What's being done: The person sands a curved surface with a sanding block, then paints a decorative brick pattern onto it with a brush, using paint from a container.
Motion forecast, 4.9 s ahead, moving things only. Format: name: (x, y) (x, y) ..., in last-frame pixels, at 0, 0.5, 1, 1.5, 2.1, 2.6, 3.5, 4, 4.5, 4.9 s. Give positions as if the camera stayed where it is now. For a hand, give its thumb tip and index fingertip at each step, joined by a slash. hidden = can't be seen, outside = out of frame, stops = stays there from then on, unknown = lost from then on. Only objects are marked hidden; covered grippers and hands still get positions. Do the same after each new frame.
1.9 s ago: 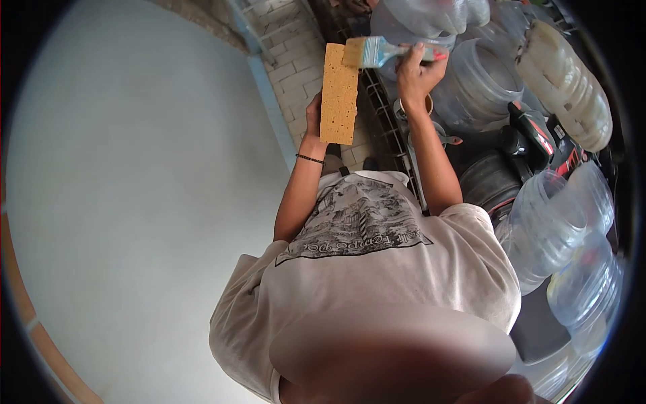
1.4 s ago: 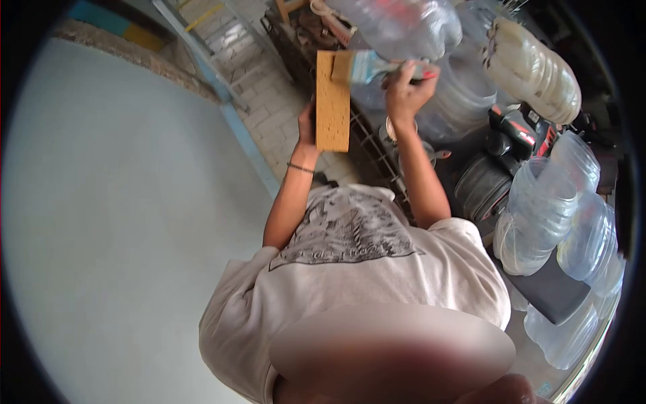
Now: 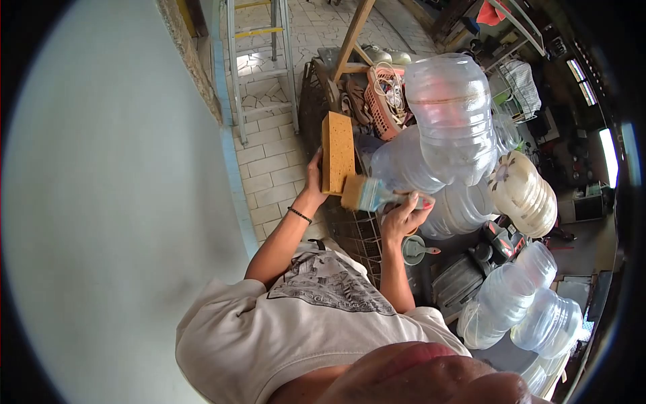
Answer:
orange sponge block with dark backing: (338, 154) (323, 147) (329, 159) (358, 181) (375, 214) (374, 216) (389, 219) (377, 211) (328, 177) (334, 175)
wide blue-handled paintbrush: (380, 196) (368, 189) (375, 200) (414, 224) (442, 239) (445, 259) (451, 222) (439, 202) (416, 228) (421, 223)
left hand: (321, 149)/(339, 147) (307, 143)/(325, 139) (314, 156)/(331, 151) (344, 177)/(360, 170) (363, 212)/(377, 203) (365, 217)/(380, 209) (375, 211)/(390, 208) (361, 202)/(377, 199) (316, 176)/(333, 171) (322, 170)/(339, 168)
right hand: (416, 191)/(415, 192) (405, 182)/(406, 183) (411, 191)/(410, 192) (442, 217)/(440, 217) (457, 225)/(454, 224) (461, 237)/(457, 236) (467, 214)/(464, 214) (459, 201)/(454, 202) (437, 232)/(434, 232) (414, 237)/(419, 233)

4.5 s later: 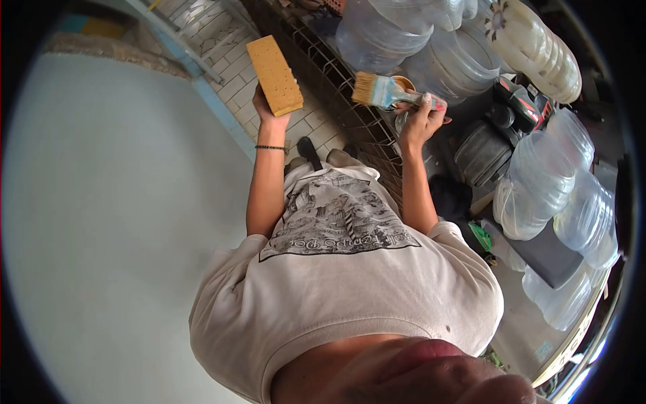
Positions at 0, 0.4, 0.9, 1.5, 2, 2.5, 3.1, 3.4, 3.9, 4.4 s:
orange sponge block with dark backing: (275, 76) (282, 71) (280, 70) (262, 163) (345, 352) (420, 383) outside outside outside outside
wide blue-handled paintbrush: (394, 94) (408, 89) (402, 90) (401, 119) hidden hidden hidden hidden hidden hidden
left hand: (261, 81)/(278, 67) (265, 72)/(284, 61) (264, 71)/(284, 60) (249, 180)/(259, 154) (350, 362)/(338, 353) (429, 383)/(418, 385) outside outside outside outside
right hand: (426, 95)/(423, 95) (407, 108)/(410, 101) (397, 111)/(399, 103) (326, 119)/(326, 114) (313, 308)/(325, 295) (397, 368)/(395, 367) (420, 384)/(419, 384) (418, 402)/outside outside outside

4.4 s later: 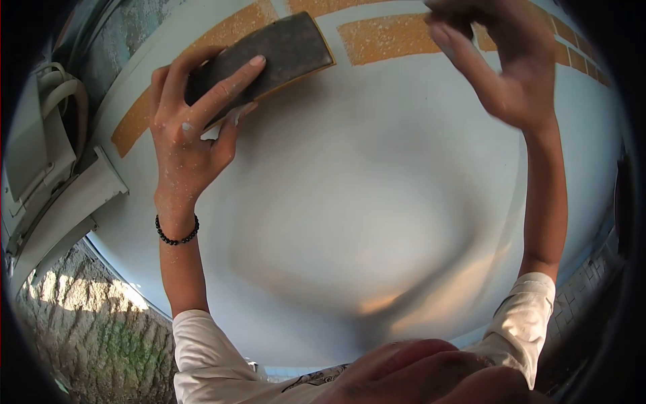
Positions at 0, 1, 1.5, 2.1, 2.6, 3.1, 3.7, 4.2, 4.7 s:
orange sponge block with dark backing: (264, 65) (280, 57) (281, 57) (279, 60) (279, 61) (283, 50) (237, 84) (213, 91) (202, 94)
left hand: (236, 106)/(259, 62) (249, 104)/(281, 63) (247, 104)/(288, 62) (252, 102)/(287, 64) (252, 102)/(285, 65) (254, 105)/(258, 82) (251, 110)/(244, 77) (272, 137)/(258, 79) (266, 146)/(246, 80)
right hand: (445, 44)/(440, 12) (346, 61)/outside (349, 63)/outside (342, 64)/outside (341, 66)/outside (276, 118)/(225, 130) (285, 90)/(248, 88) (288, 81)/(268, 85) (303, 80)/(271, 86)

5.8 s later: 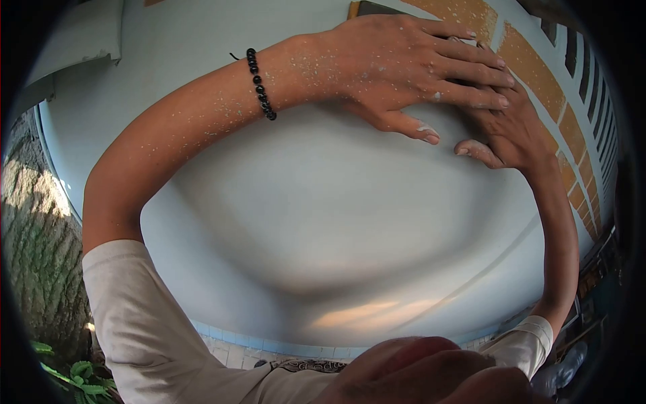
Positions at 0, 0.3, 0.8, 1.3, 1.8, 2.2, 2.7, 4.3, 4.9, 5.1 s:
orange sponge block with dark backing: (399, 16) hidden hidden hidden (410, 28) (412, 24) (444, 59) (532, 63) (161, 25) (166, 26)
left hand: (440, 136)/(505, 110) (425, 139)/(498, 103) (441, 140)/(516, 109) (439, 137)/(503, 97) (452, 137)/(518, 106) (438, 121)/(512, 107) (384, 81)/(414, 72) outside (101, 72)/(95, 53) (110, 71)/(106, 54)
right hand: (452, 147)/(449, 83) (463, 158)/(465, 90) (459, 167)/(442, 90) (461, 171)/(442, 90) (458, 165)/(453, 83) (453, 158)/(445, 74) (477, 114)/(463, 79) unknown

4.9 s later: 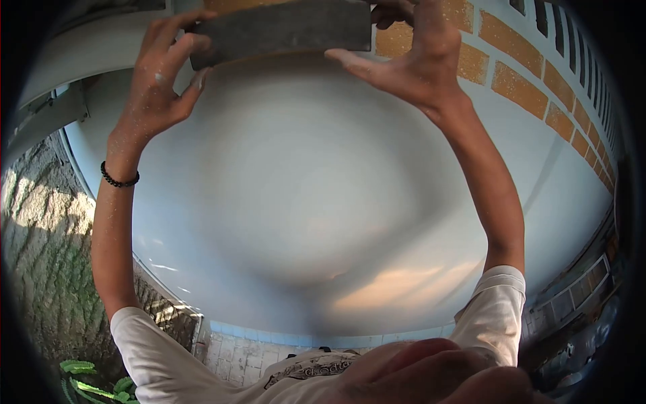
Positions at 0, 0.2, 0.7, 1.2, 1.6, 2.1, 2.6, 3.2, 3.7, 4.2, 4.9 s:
orange sponge block with dark backing: (283, 30) (275, 32) (290, 30) (290, 33) (285, 34) (286, 37) (261, 37) (253, 39) (285, 46) (286, 52) (281, 54)
left hand: (197, 64)/(204, 44) (200, 66)/(205, 49) (212, 61)/(219, 44) (214, 62)/(232, 42) (214, 63)/(248, 43) (247, 60)/(242, 50) (237, 72)/(240, 48) (250, 121)/(257, 107) (277, 79)/(312, 15) (285, 84)/(316, 24) (285, 86)/(316, 22)
right hand: (346, 46)/outside (343, 52)/outside (354, 51)/outside (352, 54)/outside (354, 57)/(357, 12) (339, 52)/(321, 15) (309, 53)/(281, 45) (305, 49)/(283, 44) (326, 69)/(300, 46) (331, 89)/(303, 52) (330, 99)/(295, 48)

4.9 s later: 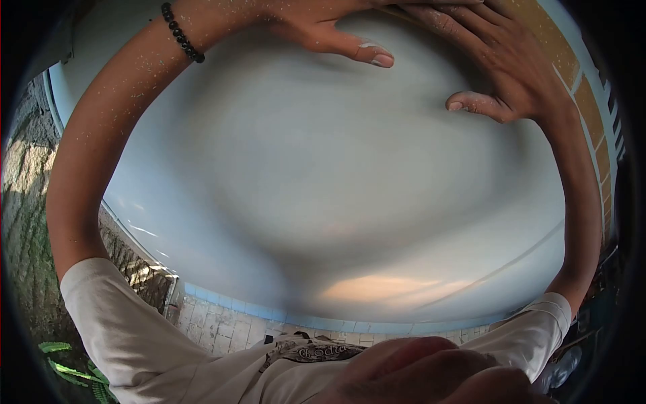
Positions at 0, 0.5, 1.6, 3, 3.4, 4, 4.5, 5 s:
orange sponge block with dark backing: (398, 11) (397, 10) (410, 13) hidden outside (403, 10) (472, 35) (487, 52)
right hand: (443, 106)/(411, 11) (441, 116)/(409, 8) (447, 122)/(410, 9) unknown

